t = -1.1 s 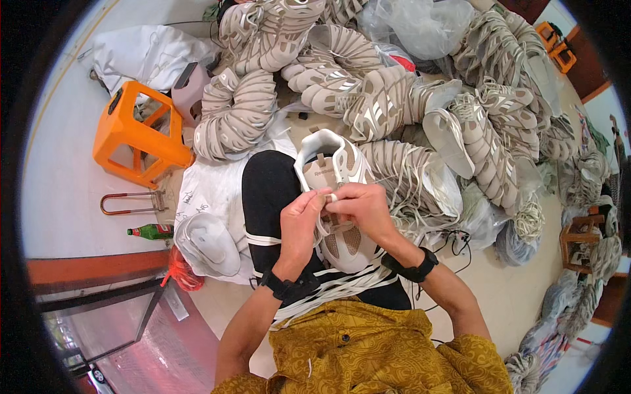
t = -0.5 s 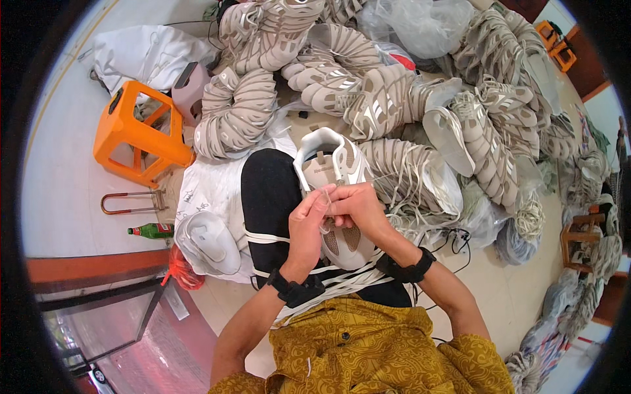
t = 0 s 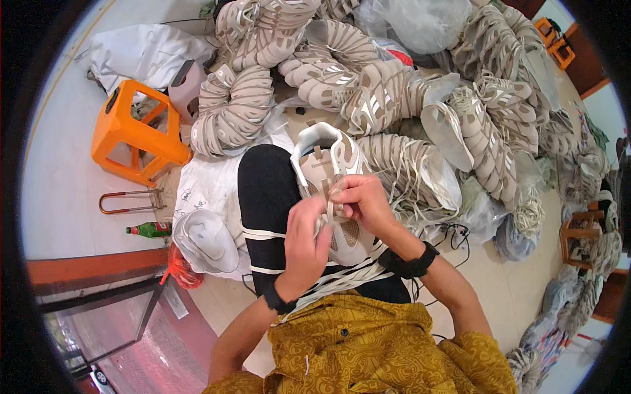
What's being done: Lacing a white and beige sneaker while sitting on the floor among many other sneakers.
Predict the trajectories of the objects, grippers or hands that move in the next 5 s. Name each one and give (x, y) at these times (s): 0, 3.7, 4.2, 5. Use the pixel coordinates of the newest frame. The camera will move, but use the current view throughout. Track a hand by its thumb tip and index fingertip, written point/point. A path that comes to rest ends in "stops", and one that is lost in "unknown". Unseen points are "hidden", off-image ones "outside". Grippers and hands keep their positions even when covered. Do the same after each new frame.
left hand: (328, 222)/(325, 201) (356, 273)/(366, 248) (326, 235)/(329, 226) (321, 212)/(320, 209)

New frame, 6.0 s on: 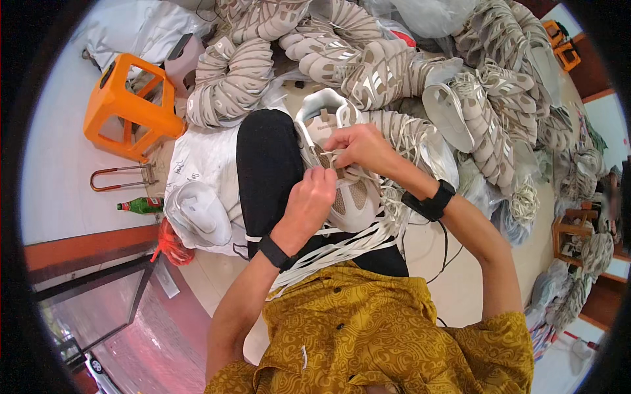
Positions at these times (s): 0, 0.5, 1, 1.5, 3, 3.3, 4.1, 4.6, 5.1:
cream flat shoelace: (333, 165) (336, 170) (337, 170) (343, 170) (343, 165) (340, 161) (351, 141) (342, 167) (342, 166)
left hand: (324, 182)/(326, 181) (324, 181)/(321, 179) (334, 200)/(333, 195) (324, 157)/(318, 147) (331, 174)/(332, 158) (334, 181)/(332, 161) (330, 157)/(328, 156) (314, 128)/(324, 102) (313, 139)/(319, 153)
right hand: (339, 164)/(330, 148) (335, 156)/(327, 148) (330, 128)/(325, 119) (342, 133)/(342, 121) (361, 185)/(365, 181) (349, 152)/(345, 146) (398, 117)/(394, 112) (325, 153)/(319, 152) (370, 136)/(366, 132)

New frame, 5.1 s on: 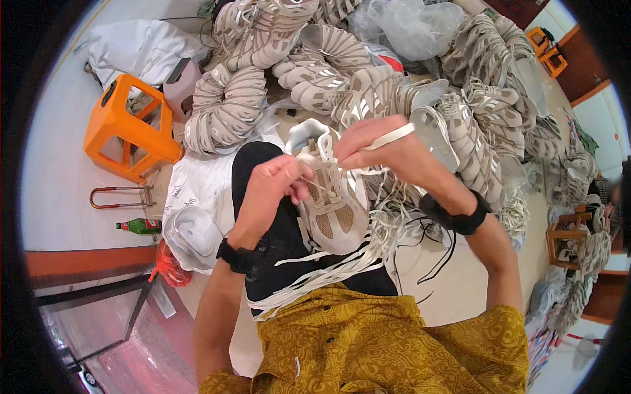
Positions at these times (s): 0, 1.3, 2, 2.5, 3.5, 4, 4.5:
white and beige sneaker: (329, 187) (329, 187) (327, 187) (327, 187) (326, 187) (318, 190) (315, 193)
cream flat shoelace: (327, 195) (319, 203) (311, 204) (317, 205) (317, 202) (324, 208) (322, 209)
left hand: (300, 171)/(307, 183) (73, 243)/(80, 241) (288, 187)/(293, 182) (303, 201)/(303, 198) (309, 209)/(309, 210) (301, 207)/(295, 208) (299, 208)/(297, 208)
right hand: (351, 168)/(348, 163) (549, 115)/(544, 107) (320, 193)/(319, 188) (328, 192)/(326, 190) (321, 202)/(320, 200) (341, 205)/(337, 204) (335, 202)/(335, 197)

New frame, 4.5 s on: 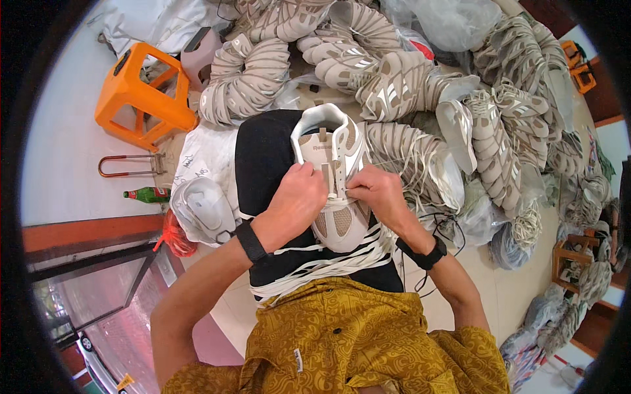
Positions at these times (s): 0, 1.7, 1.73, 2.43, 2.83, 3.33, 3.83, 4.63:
cream flat shoelace: (338, 197) (344, 195) (345, 197) (352, 196) (353, 199) (333, 189) (325, 179) (340, 174)
left hand: (314, 193)/(312, 193) (339, 189)/(341, 184) (340, 190)/(341, 185) (343, 183)/(344, 183) (345, 184)/(342, 186) (295, 154)/(294, 149) (289, 159)/(287, 160) (216, 177)/(217, 164)
right hand: (353, 191)/(353, 185) (352, 188)/(352, 187) (350, 188)/(352, 186) (357, 182)/(356, 173) (361, 180)/(363, 175) (356, 192)/(354, 176) (344, 176)/(344, 179) (442, 125)/(437, 108)

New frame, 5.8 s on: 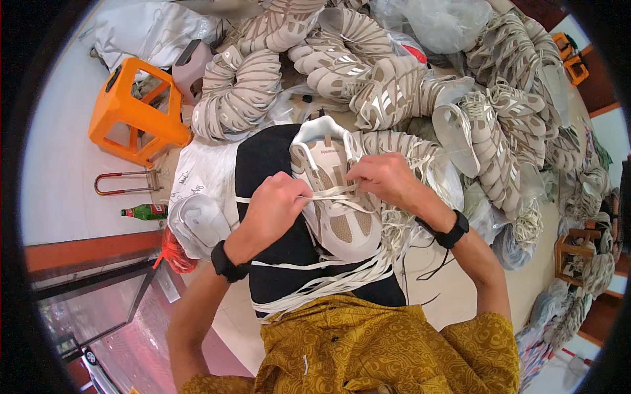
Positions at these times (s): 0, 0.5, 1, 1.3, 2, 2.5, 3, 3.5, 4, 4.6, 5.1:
cream flat shoelace: (335, 195) (342, 189) (345, 193) (351, 188) (346, 192) (347, 191) (343, 185) (345, 193) (337, 189) (331, 191) (337, 194)
left hand: (305, 200)/(307, 195) (317, 199)/(314, 199) (324, 198)/(324, 195) (323, 194)/(322, 195) (325, 199)/(325, 191) (323, 194)/(319, 194) (314, 203)/(316, 197) (318, 191)/(323, 183) (313, 191)/(312, 180) (234, 185)/(237, 185) (219, 179)/(222, 173)
right hand: (363, 180)/(355, 176) (405, 152)/(400, 147) (406, 153)/(400, 145) (387, 158)/(381, 150) (405, 150)/(398, 143) (395, 160)/(389, 152) (404, 131)/(402, 132) (388, 190)/(386, 178) (367, 197)/(366, 191) (357, 193)/(356, 189) (382, 174)/(377, 155)

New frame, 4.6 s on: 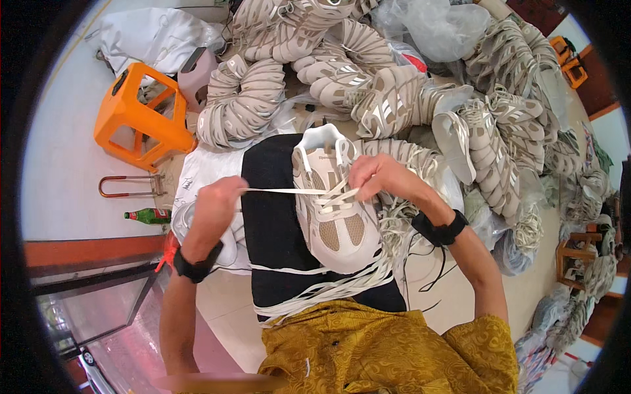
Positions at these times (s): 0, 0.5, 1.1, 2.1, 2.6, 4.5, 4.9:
cream flat shoelace: (331, 197) (338, 200) (335, 198) (338, 199) (336, 199) (347, 190) (326, 207)
left hand: (239, 190)/(241, 190) (224, 184)/(226, 178) (180, 153)/(190, 136) (287, 215)/(300, 233) (269, 176)/(289, 186) (68, 259)/(76, 256) (103, 210)/(108, 201)
right hand: (356, 199)/(355, 195) (382, 181)/(377, 163) (444, 130)/(433, 103) (412, 139)/(405, 133) (479, 112)/(468, 102) unknown

